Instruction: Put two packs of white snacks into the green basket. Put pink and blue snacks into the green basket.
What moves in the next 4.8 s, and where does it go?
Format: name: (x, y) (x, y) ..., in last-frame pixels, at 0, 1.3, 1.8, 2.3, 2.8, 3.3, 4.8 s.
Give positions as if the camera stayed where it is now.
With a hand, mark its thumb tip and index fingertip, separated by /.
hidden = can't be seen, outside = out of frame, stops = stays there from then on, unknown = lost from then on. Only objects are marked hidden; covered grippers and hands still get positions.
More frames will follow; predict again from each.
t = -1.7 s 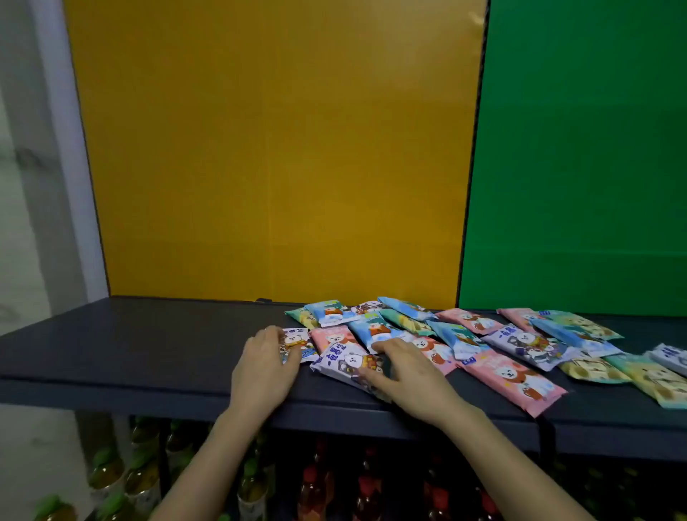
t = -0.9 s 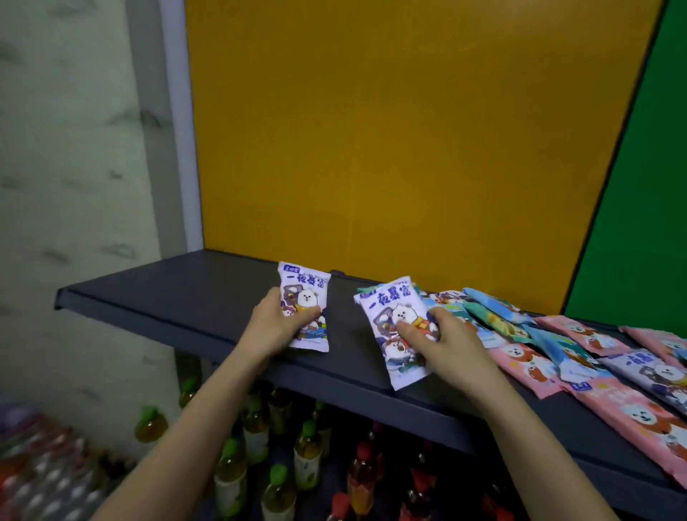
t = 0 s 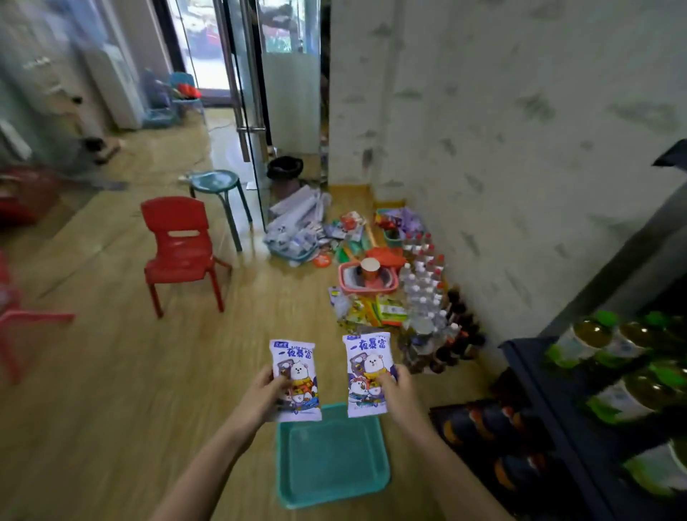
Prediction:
white snack pack: (295, 380) (297, 442) stops
white snack pack: (368, 373) (318, 440) stops
left hand: (294, 380)/(298, 376) (293, 449)/(295, 438) (295, 374)/(294, 374) (368, 241)/(362, 244) outside unknown
right hand: (377, 373)/(376, 379) (320, 444)/(322, 436) (360, 381)/(361, 377) (600, 317)/(596, 307) unknown

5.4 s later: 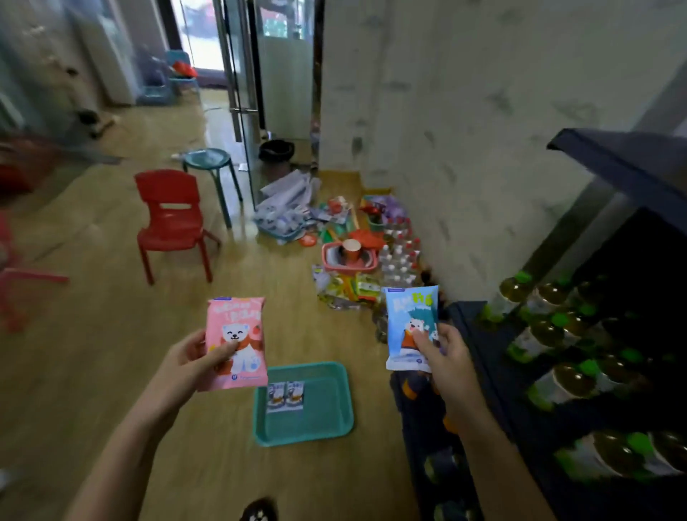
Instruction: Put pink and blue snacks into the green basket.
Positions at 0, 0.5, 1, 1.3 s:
pink snack pack: (235, 342) (224, 344) (261, 381) (272, 394)
blue snack pack: (412, 328) (298, 330) (292, 377) (294, 392)
left hand: (239, 347)/(244, 339) (223, 344)/(224, 346) (263, 379)/(262, 381) (272, 392)/(267, 394)
right hand: (413, 327)/(417, 323) (296, 326)/(300, 325) (292, 375)/(297, 375) (295, 389)/(300, 388)

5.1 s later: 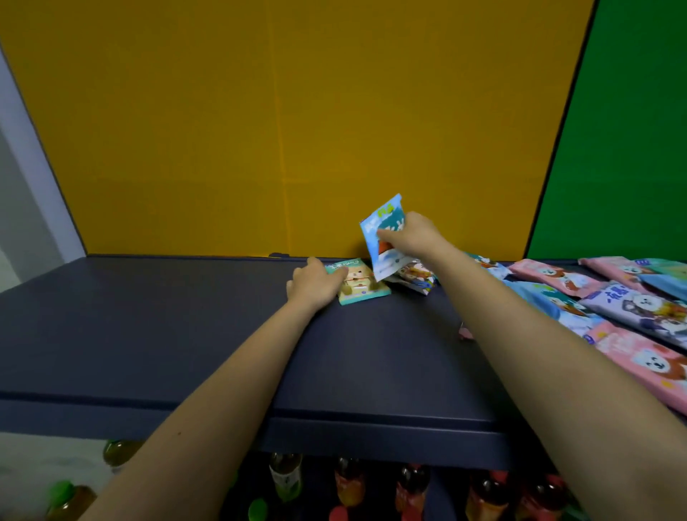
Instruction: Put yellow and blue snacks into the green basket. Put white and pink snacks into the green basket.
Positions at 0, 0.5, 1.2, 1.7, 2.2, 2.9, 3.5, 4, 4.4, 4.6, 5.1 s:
yellow-green snack pack: (357, 280) (353, 271) outside hidden hidden outside outside outside stops
blue snack pack: (385, 236) (457, 262) (209, 365) outside outside outside outside stops
left hand: (346, 266)/(320, 266) (372, 275)/(349, 273) outside unknown
right hand: (378, 231)/(386, 235) (445, 252)/(445, 255) (186, 349)/(202, 336) unknown

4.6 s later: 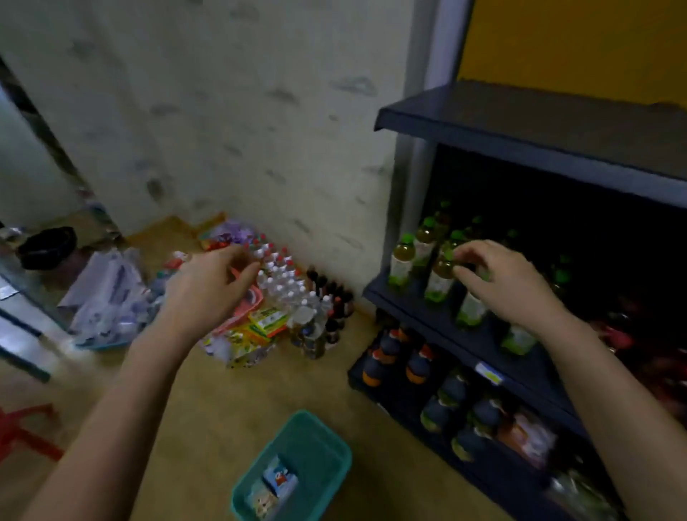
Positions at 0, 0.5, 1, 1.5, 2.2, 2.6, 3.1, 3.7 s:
white snack pack: outside outside outside outside outside outside (608, 217) (216, 477)
pink snack pack: outside outside outside outside outside outside outside (302, 395)
left hand: (259, 260)/(254, 262) (600, 237)/(582, 239) outside outside outside outside (614, 222)/(619, 223) (216, 483)/(225, 475)
right hand: (453, 263)/(448, 253) outside outside outside outside outside outside (304, 396)/(298, 376)

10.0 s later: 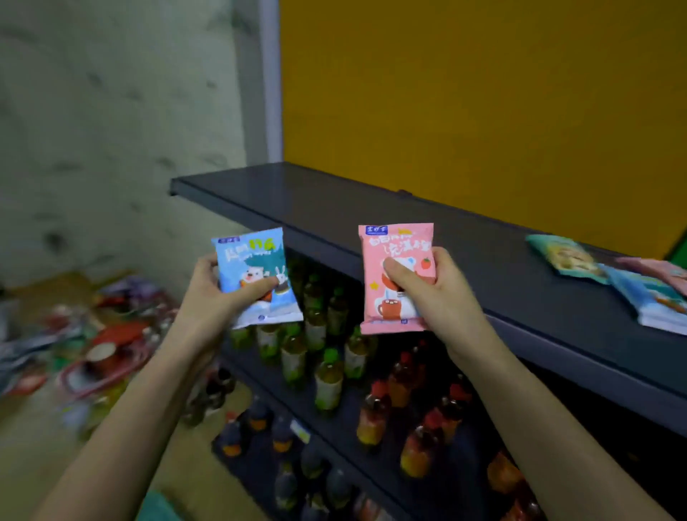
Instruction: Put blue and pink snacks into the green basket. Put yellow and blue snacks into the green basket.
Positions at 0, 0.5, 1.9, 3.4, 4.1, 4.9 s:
blue snack pack: (257, 277) outside outside hidden hidden hidden
pink snack pack: (397, 277) (3, 430) outside outside hidden hidden
left hand: (274, 281)/(244, 259) outside outside outside (370, 306)/(372, 303) (587, 247)/(534, 230)
right hand: (387, 259)/(398, 254) outside/(17, 408) outside (168, 385)/(184, 365) (619, 463)/(616, 434) (631, 288)/(669, 298)

